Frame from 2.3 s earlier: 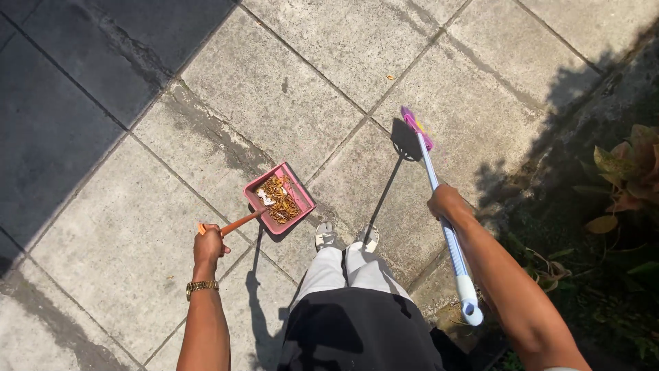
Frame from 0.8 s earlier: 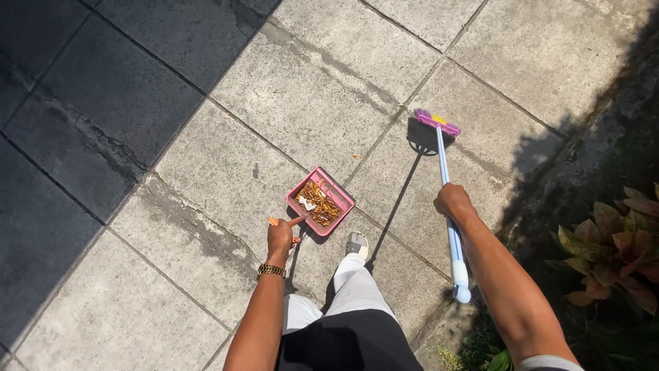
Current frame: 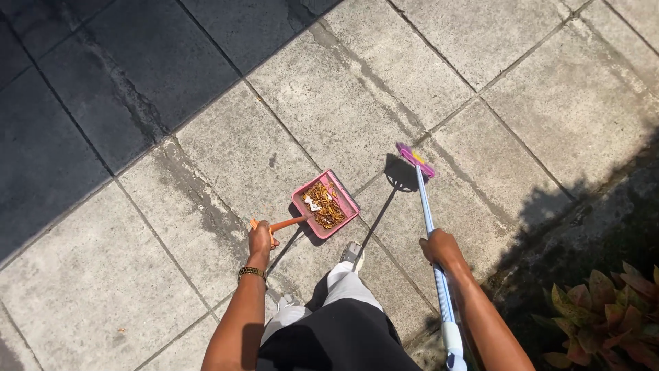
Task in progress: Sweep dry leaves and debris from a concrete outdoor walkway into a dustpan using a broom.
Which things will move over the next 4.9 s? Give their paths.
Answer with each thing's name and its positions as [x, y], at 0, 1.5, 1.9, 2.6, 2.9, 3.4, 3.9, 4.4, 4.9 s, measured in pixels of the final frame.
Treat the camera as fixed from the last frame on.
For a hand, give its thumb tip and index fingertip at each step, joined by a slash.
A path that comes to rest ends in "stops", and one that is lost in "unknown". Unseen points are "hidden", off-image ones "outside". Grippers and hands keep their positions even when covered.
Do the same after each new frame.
pink dustpan with orange handle: [324, 205] [48, 273] [50, 234] [29, 54] outside outside outside outside outside
purple broom with blue handle: [426, 206] [196, 212] [150, 163] [167, 77] [216, 72] outside outside outside outside
left hand: [264, 221]/[272, 229] [66, 329]/[68, 325] [47, 274]/[51, 271] outside outside outside outside outside outside
right hand: [422, 242]/[432, 246] [210, 221]/[215, 224] [155, 160]/[158, 164] [172, 90]/[171, 97] [209, 81]/[207, 88] outside outside/[132, 3] outside outside

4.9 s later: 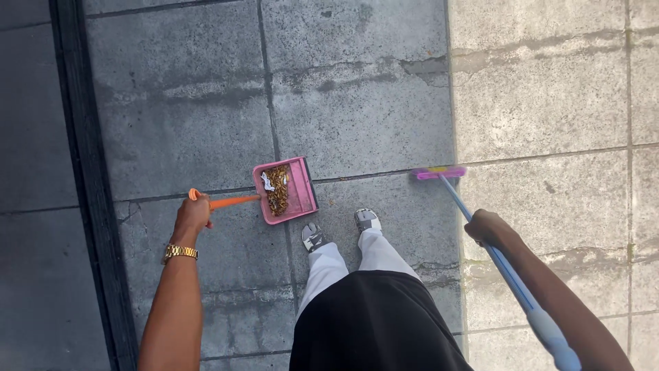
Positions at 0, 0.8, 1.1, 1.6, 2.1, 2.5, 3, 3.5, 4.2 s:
pink dustpan with orange handle: [285, 191] [247, 197] [246, 198] [249, 198] [251, 198] [248, 200] [244, 201] [249, 206] [412, 208]
purple broom with blue handle: [461, 205] [390, 207] [381, 217] [381, 215] [344, 220] [374, 213] [343, 230] [358, 216] [517, 249]
left hand: [206, 194]/[207, 209] [203, 201]/[211, 210] [217, 199]/[219, 205] [226, 198]/[223, 200] [226, 201]/[227, 204] [221, 201]/[221, 203] [220, 203]/[221, 204] [226, 201]/[229, 203] [404, 184]/[403, 184]
right hand: [469, 227]/[475, 232] [398, 234]/[404, 234] [385, 238]/[392, 237] [399, 247]/[404, 247] [355, 244]/[358, 249] [400, 243]/[400, 244] [356, 244]/[361, 251] [375, 235]/[375, 244] [539, 251]/[536, 256]

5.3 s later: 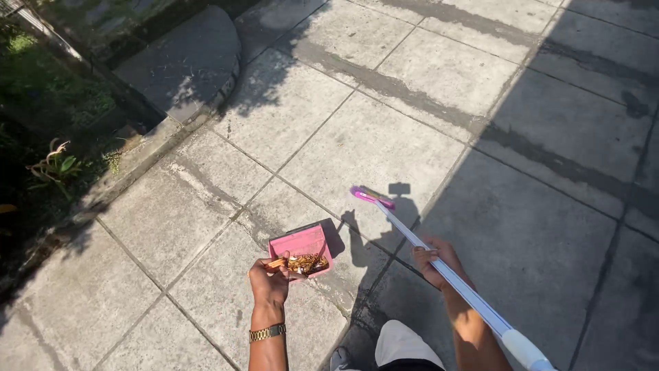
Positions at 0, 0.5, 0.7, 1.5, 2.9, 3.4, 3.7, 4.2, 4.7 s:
pink dustpan with orange handle: [301, 254] [360, 142] [367, 113] [340, 26] outside outside outside outside outside
purple broom with blue handle: [407, 232] [431, 130] [434, 92] [399, 16] outside outside outside outside outside
left hand: [267, 260]/[272, 259] [322, 136]/[323, 139] [328, 106]/[329, 109] [322, 15]/[323, 17] outside outside outside outside outside
right hand: [427, 236]/[414, 245] [443, 150]/[445, 154] [443, 112]/[448, 115] [413, 23]/[416, 26] outside outside outside outside outside

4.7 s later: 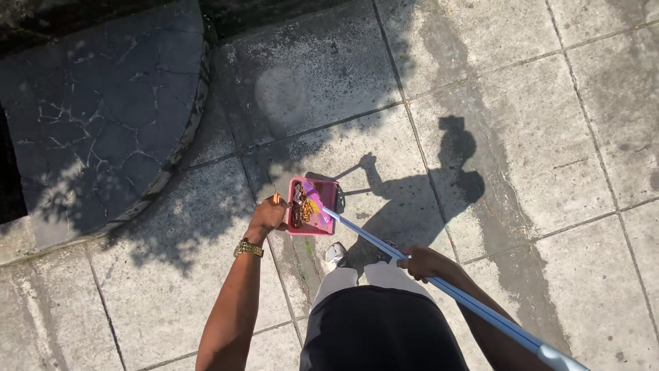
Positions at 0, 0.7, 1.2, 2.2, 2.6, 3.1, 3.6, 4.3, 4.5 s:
pink dustpan with orange handle: [311, 207] [404, 156] [447, 123] [438, 46] [445, 36] [441, 53] [460, 65] [474, 81] [478, 80]
purple broom with blue handle: [371, 239] [561, 197] [503, 166] [521, 39] outside outside outside [484, 3] outside
left hand: [282, 203]/[287, 204] [370, 153]/[369, 158] [426, 109]/[421, 121] [417, 58]/[414, 69] [417, 46]/[420, 60] [430, 102]/[438, 107] [467, 115]/[474, 117] [488, 93]/[482, 103] [507, 108]/[499, 118]
right hand: [400, 265]/[405, 267] [552, 215]/[555, 223] [530, 190]/[529, 193] [543, 62]/[541, 62] outside/[568, 3] outside outside outside outside

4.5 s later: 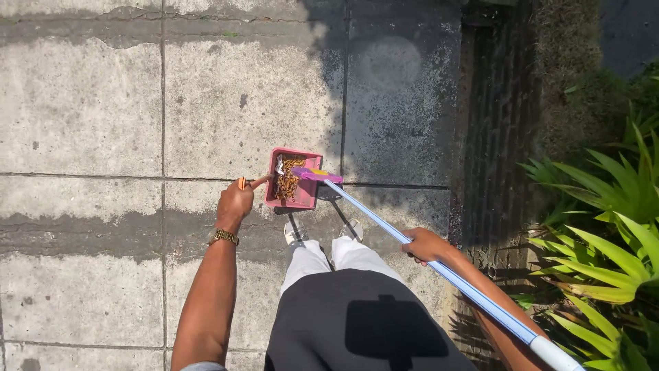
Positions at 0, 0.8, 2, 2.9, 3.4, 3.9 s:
pink dustpan with orange handle: [293, 179] [222, 183] [204, 185] [182, 189] [171, 191] [172, 185]
purple broom with blue handle: [375, 217] [307, 215] [272, 215] [261, 213] [275, 144] [252, 181]
left hand: [249, 185]/[247, 184] [210, 188]/[203, 182] [180, 175]/[180, 177] [147, 183]/[152, 186] [122, 201]/[133, 209] [122, 201]/[134, 210]
right hand: [401, 249]/[397, 238] [331, 239]/[332, 239] [293, 243]/[305, 248] [279, 235]/[290, 239] [291, 178]/[298, 169] [287, 208]/[292, 203]

